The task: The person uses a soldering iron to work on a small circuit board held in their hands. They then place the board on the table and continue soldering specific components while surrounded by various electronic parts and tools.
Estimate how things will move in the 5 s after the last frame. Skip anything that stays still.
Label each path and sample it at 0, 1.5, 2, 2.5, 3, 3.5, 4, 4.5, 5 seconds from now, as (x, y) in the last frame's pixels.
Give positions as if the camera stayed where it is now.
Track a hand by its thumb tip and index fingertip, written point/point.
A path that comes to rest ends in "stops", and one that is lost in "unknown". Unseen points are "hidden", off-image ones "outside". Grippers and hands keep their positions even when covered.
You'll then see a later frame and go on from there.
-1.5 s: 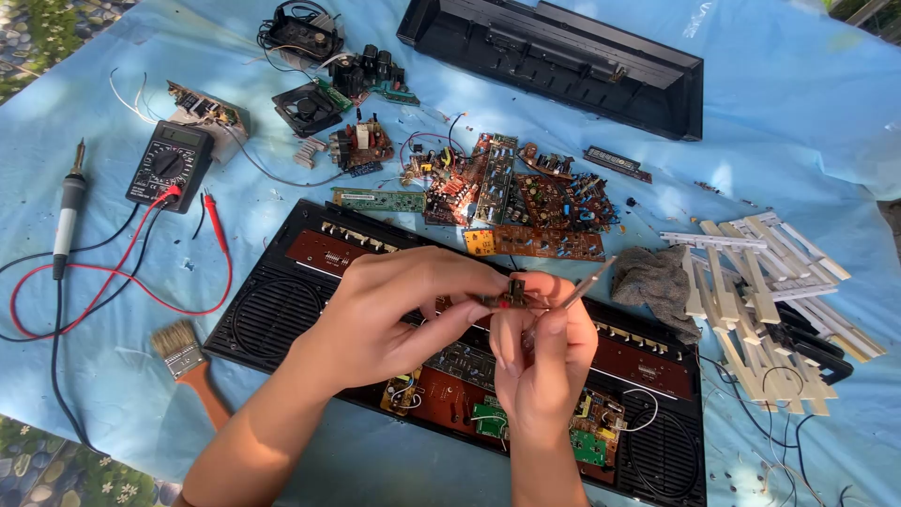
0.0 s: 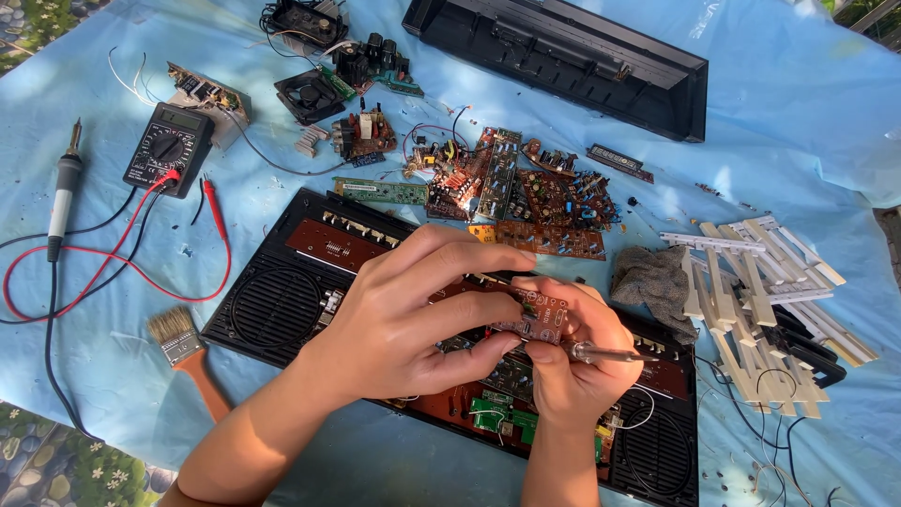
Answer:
small brown circuit board: (532, 315) (525, 309) (544, 308) (536, 307) (541, 311) (521, 303) (520, 300) (514, 289) (504, 288)
clear-handled tester screwdriver: (583, 352) (577, 345) (597, 339) (587, 343) (589, 342) (570, 343) (573, 343) (562, 349) (541, 354)
left hand: (515, 329)/(515, 313) (504, 334)/(509, 293) (498, 331)/(497, 296) (505, 338)/(526, 305) (514, 330)/(529, 288) (494, 299)/(507, 234) (493, 297)/(507, 235) (488, 296)/(484, 205) (483, 294)/(475, 196)
right hand: (537, 343)/(551, 290) (526, 335)/(538, 280) (560, 339)/(565, 280) (530, 336)/(553, 289) (530, 332)/(555, 286) (513, 326)/(540, 282) (518, 322)/(542, 283) (499, 315)/(536, 282) (478, 316)/(514, 289)

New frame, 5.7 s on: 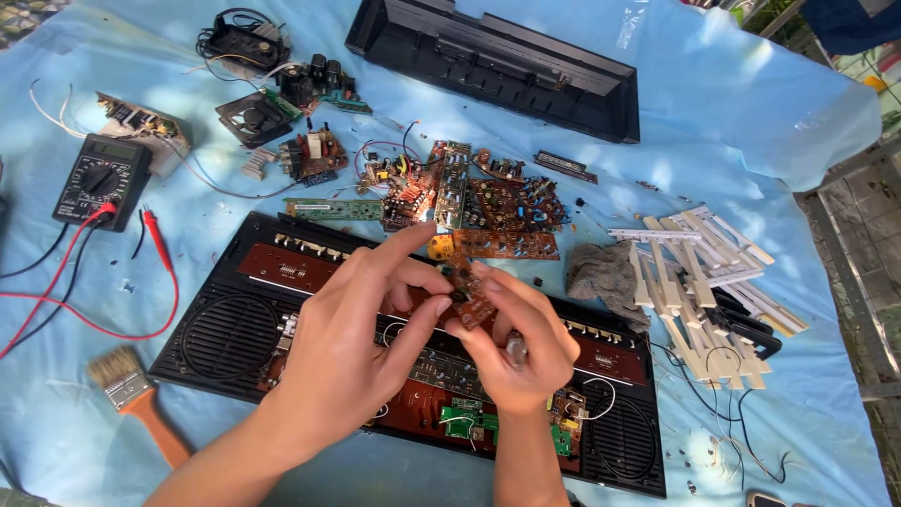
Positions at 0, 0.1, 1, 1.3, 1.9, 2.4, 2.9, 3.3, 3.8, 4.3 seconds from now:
small brown circuit board: (469, 293) (470, 293) (460, 301) (501, 313) (518, 324) (503, 314) (499, 321) (502, 328) (517, 338) (523, 348)
clear-handled tester screwdriver: (517, 348) (519, 342) (505, 347) (530, 330) (547, 340) (541, 343) (536, 341) (538, 344) (550, 344) (555, 354)
left hand: (439, 300)/(431, 233) (441, 299)/(431, 234) (447, 305)/(440, 213) (483, 318)/(490, 240) (508, 338)/(516, 272) (494, 327)/(484, 255) (480, 324)/(469, 268) (474, 322)/(461, 271) (485, 340)/(473, 262) (487, 343)/(489, 290)
right hand: (458, 318)/(490, 288) (463, 321)/(497, 287) (452, 328)/(472, 289) (476, 333)/(492, 279) (491, 345)/(507, 289) (495, 337)/(505, 284) (491, 348)/(493, 297) (481, 359)/(495, 308) (495, 369)/(514, 308) (493, 378)/(524, 317)

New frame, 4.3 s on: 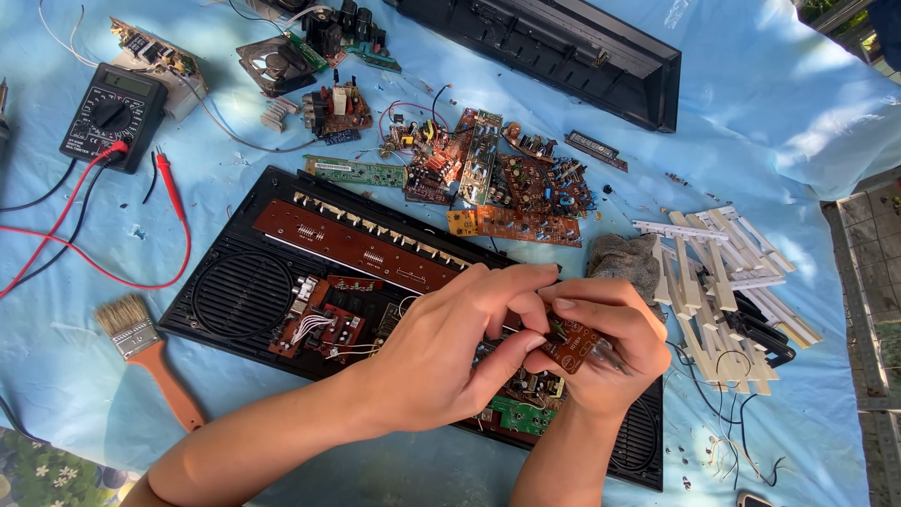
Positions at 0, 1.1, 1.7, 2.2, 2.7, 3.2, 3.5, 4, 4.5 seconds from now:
small brown circuit board: (570, 342) (567, 346) (567, 351) (545, 330) (537, 331) (558, 335) (552, 336) (535, 330) (544, 316)
clear-handled tester screwdriver: (601, 351) (601, 356) (602, 359) (587, 356) (583, 357) (592, 357) (591, 353) (574, 349) (582, 347)
left hand: (533, 332)/(545, 278) (527, 338)/(538, 308) (532, 344)/(530, 306) (528, 324)/(525, 279) (512, 327)/(510, 297) (515, 334)/(524, 301) (517, 337)/(529, 282) (506, 327)/(516, 285) (509, 321)/(511, 296)
right hand: (531, 369)/(569, 308) (537, 363)/(569, 315) (536, 372)/(565, 315) (526, 353)/(549, 297) (523, 351)/(541, 296) (528, 356)/(556, 302) (521, 358)/(552, 308) (510, 341)/(533, 303) (515, 337)/(550, 286)

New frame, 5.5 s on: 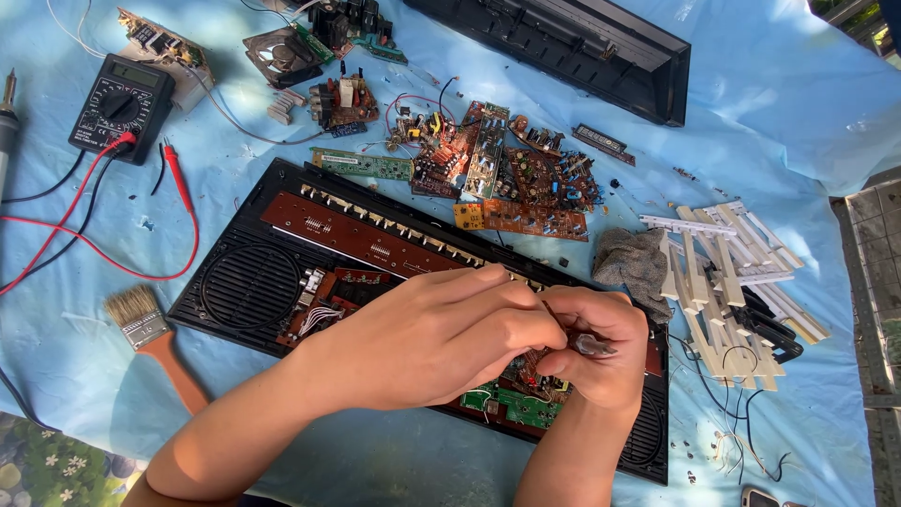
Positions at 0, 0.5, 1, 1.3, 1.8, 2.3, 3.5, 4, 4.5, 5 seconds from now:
small brown circuit board: (553, 324) (551, 329) (554, 312) (565, 320) (595, 339) (590, 343) (538, 342) (540, 341) (535, 342) (557, 328)
clear-handled tester screwdriver: (587, 345) (578, 343) (593, 343) (608, 345) (637, 357) (631, 364) (583, 350) (585, 350) (579, 344) (595, 345)
left hand: (525, 338)/(547, 335) (511, 335)/(535, 331) (527, 320)/(538, 315) (522, 333)/(543, 328) (569, 401)/(579, 348) (559, 358)/(561, 355) (516, 335)/(518, 337) (518, 353)/(519, 336) (514, 332)/(517, 329) (532, 342)/(536, 326)
right hand: (545, 370)/(537, 308) (532, 371)/(527, 324) (524, 337)/(542, 295) (547, 349)/(554, 289) (592, 375)/(590, 308) (589, 377)/(580, 312) (530, 378)/(531, 320) (536, 382)/(537, 320) (538, 370)/(528, 318) (558, 369)/(549, 310)

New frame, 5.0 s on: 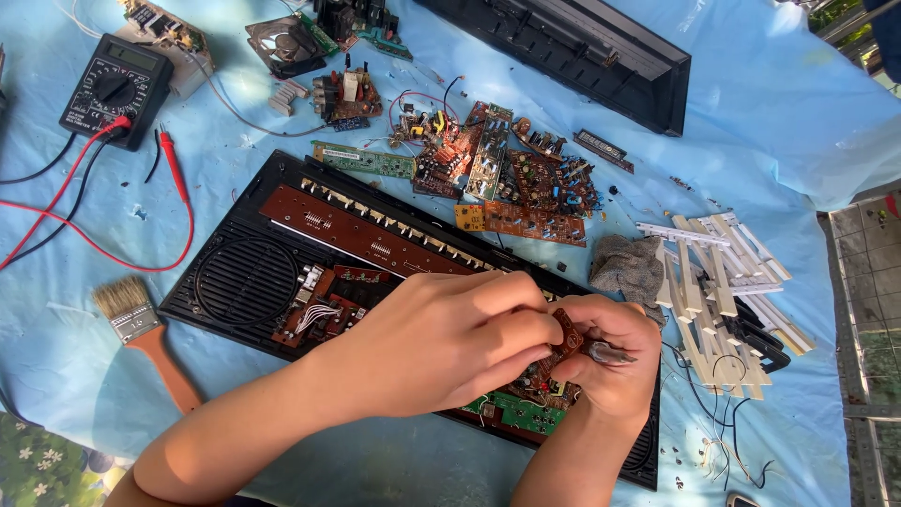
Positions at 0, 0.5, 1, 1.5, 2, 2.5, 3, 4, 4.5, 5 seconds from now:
small brown circuit board: (565, 335) (567, 335) (573, 339) (599, 355) (560, 345) (550, 333) (548, 332) (563, 336) (568, 340) (609, 370)
clear-handled tester screwdriver: (600, 352) (606, 349) (610, 355) (637, 366) (599, 355) (591, 346) (587, 347) (605, 354) (606, 361) (648, 388)
left hand: (541, 349)/(545, 333) (537, 341)/(555, 339) (544, 357)/(560, 363) (532, 343)/(565, 346) (534, 346)/(552, 342) (535, 341)/(528, 337) (531, 333)/(527, 333) (521, 332)/(541, 340) (516, 340)/(546, 342) (552, 419)/(585, 394)
right hand: (563, 376)/(552, 315) (567, 366)/(551, 310) (576, 377)/(555, 315) (607, 389)/(578, 319) (552, 383)/(543, 321) (545, 367)/(537, 322) (538, 365)/(532, 321) (561, 373)/(545, 321) (565, 374)/(557, 319) (616, 410)/(586, 329)

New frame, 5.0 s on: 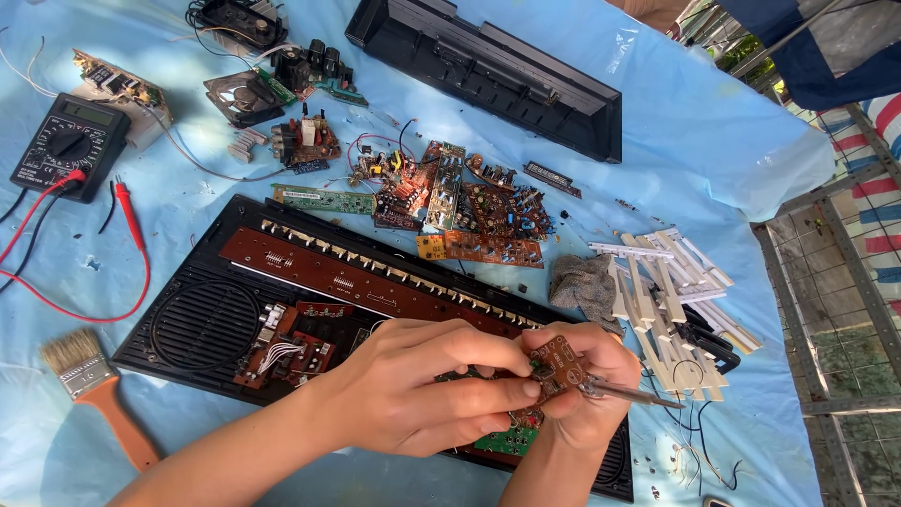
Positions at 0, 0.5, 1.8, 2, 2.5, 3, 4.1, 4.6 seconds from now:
small brown circuit board: (553, 370) (537, 361) (510, 354) (513, 353) (515, 349) (451, 369) (363, 505) (361, 506)
clear-handled tester screwdriver: (593, 386) (576, 376) (549, 388) (549, 388) (560, 365) (579, 285) (424, 460) (398, 454)
left hand: (501, 417)/(529, 391) (496, 372)/(504, 363) (482, 349)/(480, 340) (481, 345)/(477, 342) (492, 390)/(503, 324) (431, 385)/(430, 355) outside/(362, 501) outside/(361, 499)
right hand: (564, 407)/(537, 339) (525, 394)/(537, 330) (491, 368)/(522, 331) (488, 376)/(524, 326) (514, 378)/(533, 323) (569, 300)/(597, 278) (449, 449)/(420, 445) (408, 426)/(404, 409)

